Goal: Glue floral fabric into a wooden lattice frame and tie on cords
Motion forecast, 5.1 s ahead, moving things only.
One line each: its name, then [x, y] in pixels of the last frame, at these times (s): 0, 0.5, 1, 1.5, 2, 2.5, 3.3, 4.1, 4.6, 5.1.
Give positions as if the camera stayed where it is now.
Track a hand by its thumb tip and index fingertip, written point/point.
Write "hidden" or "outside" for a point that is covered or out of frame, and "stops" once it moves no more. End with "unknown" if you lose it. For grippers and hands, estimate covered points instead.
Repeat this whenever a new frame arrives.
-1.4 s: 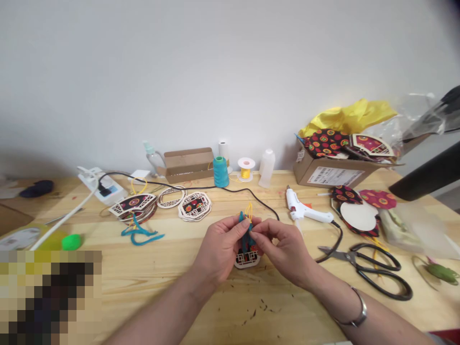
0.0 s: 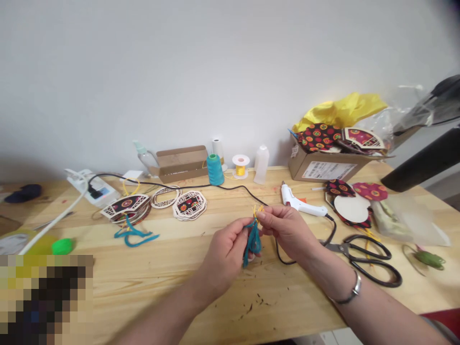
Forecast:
teal tassel with yellow cord: [253, 239] [249, 239] [253, 239] [254, 242] [257, 240] [272, 219] [249, 245] [253, 229] [218, 236] [214, 235]
small olive green cord bundle: [430, 259] [430, 259] [430, 259] [430, 259] [430, 259] [430, 259] [430, 259] [430, 259] [443, 236] [454, 218]
left hand: [255, 227]/[263, 223] [253, 225]/[262, 232] [256, 230]/[261, 243] [256, 231]/[260, 245] [257, 236]/[255, 253] [268, 302]/[267, 325] [254, 224]/[264, 241] [257, 226]/[258, 241] [231, 210]/[232, 218] [222, 212]/[224, 219]
right hand: [256, 213]/[261, 223] [252, 219]/[261, 229] [256, 214]/[260, 225] [253, 222]/[250, 225] [257, 216]/[261, 222] [282, 192]/[282, 201] [256, 227]/[257, 228] [256, 210]/[257, 221] unknown

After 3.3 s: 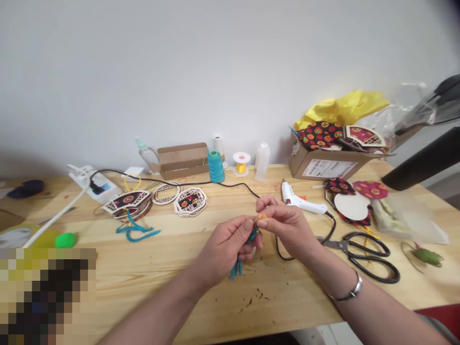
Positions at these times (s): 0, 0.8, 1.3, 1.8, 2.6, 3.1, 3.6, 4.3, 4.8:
teal tassel with yellow cord: [249, 240] [253, 225] [219, 232] [214, 230] [215, 234] [218, 235] [230, 240] [232, 241] [237, 234]
small olive green cord bundle: [428, 257] [428, 257] [443, 233] [453, 215] [272, 161] [268, 170] stops
left hand: [254, 219]/[264, 237] [257, 222]/[258, 236] [232, 206]/[232, 214] [222, 208]/[225, 215] [224, 210]/[229, 221] [226, 211]/[232, 220] [238, 223]/[239, 242] [239, 225]/[244, 239] [241, 228]/[244, 245]
right hand: [256, 222]/[257, 224] [257, 206]/[257, 217] unknown

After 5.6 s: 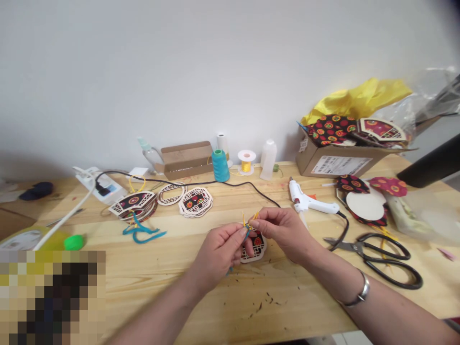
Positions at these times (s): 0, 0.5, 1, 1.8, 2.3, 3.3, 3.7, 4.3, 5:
teal tassel with yellow cord: [246, 236] [248, 234] [249, 229] [254, 230] [269, 213] hidden hidden hidden [327, 198]
left hand: [248, 228]/[251, 247] [249, 232]/[251, 254] [251, 232]/[247, 255] [253, 235]/[258, 250] [254, 238]/[256, 258] [237, 217]/[241, 228] [241, 219]/[245, 229] [244, 224]/[248, 237] [235, 219]/[244, 225]
right hand: [250, 223]/[255, 231] [249, 223]/[257, 235] [248, 225]/[256, 235] [252, 225]/[258, 234] [285, 184]/[290, 196] [340, 184]/[334, 187] unknown

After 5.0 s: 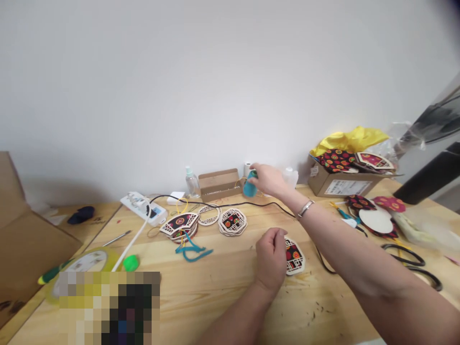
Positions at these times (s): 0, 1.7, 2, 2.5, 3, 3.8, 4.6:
teal thread cone: [250, 185] [274, 207] stops
left hand: [281, 231]/[289, 236] [303, 292]/[295, 300] [296, 265]/[292, 273] [287, 198]/[290, 208] [256, 183]/[253, 181] [267, 187]/[265, 192] [287, 156]/[284, 162]
right hand: [251, 178]/[250, 168] [277, 202]/[271, 190] [275, 200]/[267, 183] [304, 203]/[298, 210] [297, 148]/[296, 157] [283, 122]/[277, 130] [306, 46]/[293, 27]

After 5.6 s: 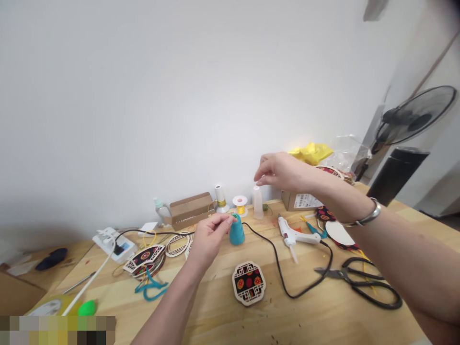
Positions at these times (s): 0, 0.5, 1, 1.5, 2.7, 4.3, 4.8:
large black scissors: [356, 280] [356, 280] [356, 280] [356, 280] [356, 280] [300, 299] [260, 297]
left hand: [233, 217]/[236, 220] [228, 221]/[232, 224] [227, 224]/[230, 227] [227, 224]/[233, 225] [239, 242]/[244, 246] [232, 259]/[236, 257] [228, 260]/[233, 256]
right hand: [259, 182]/[256, 185] [261, 181]/[262, 185] [262, 170]/[262, 176] [251, 163]/[250, 171] [237, 227]/[242, 237] [280, 322]/[274, 306] [269, 306]/[253, 329]

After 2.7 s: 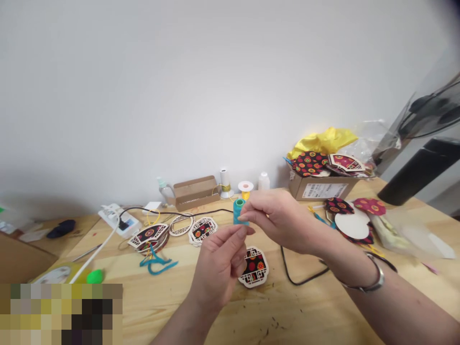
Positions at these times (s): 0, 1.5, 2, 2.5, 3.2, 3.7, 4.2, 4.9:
large black scissors: [381, 264] [307, 287] [265, 281] [265, 272] [267, 271] [277, 301] [300, 274] [306, 274]
left hand: [246, 226]/[252, 231] [236, 243]/[239, 241] [232, 243]/[237, 240] [236, 247]/[243, 242] [239, 251]/[246, 246] [231, 242]/[234, 241] stops
right hand: [245, 211]/[250, 221] [284, 307]/[278, 291] [277, 294]/[256, 311] [275, 281]/[254, 298] [276, 273]/[258, 296] [271, 338]/[284, 327] [291, 283]/[304, 288] [316, 281]/[312, 281]

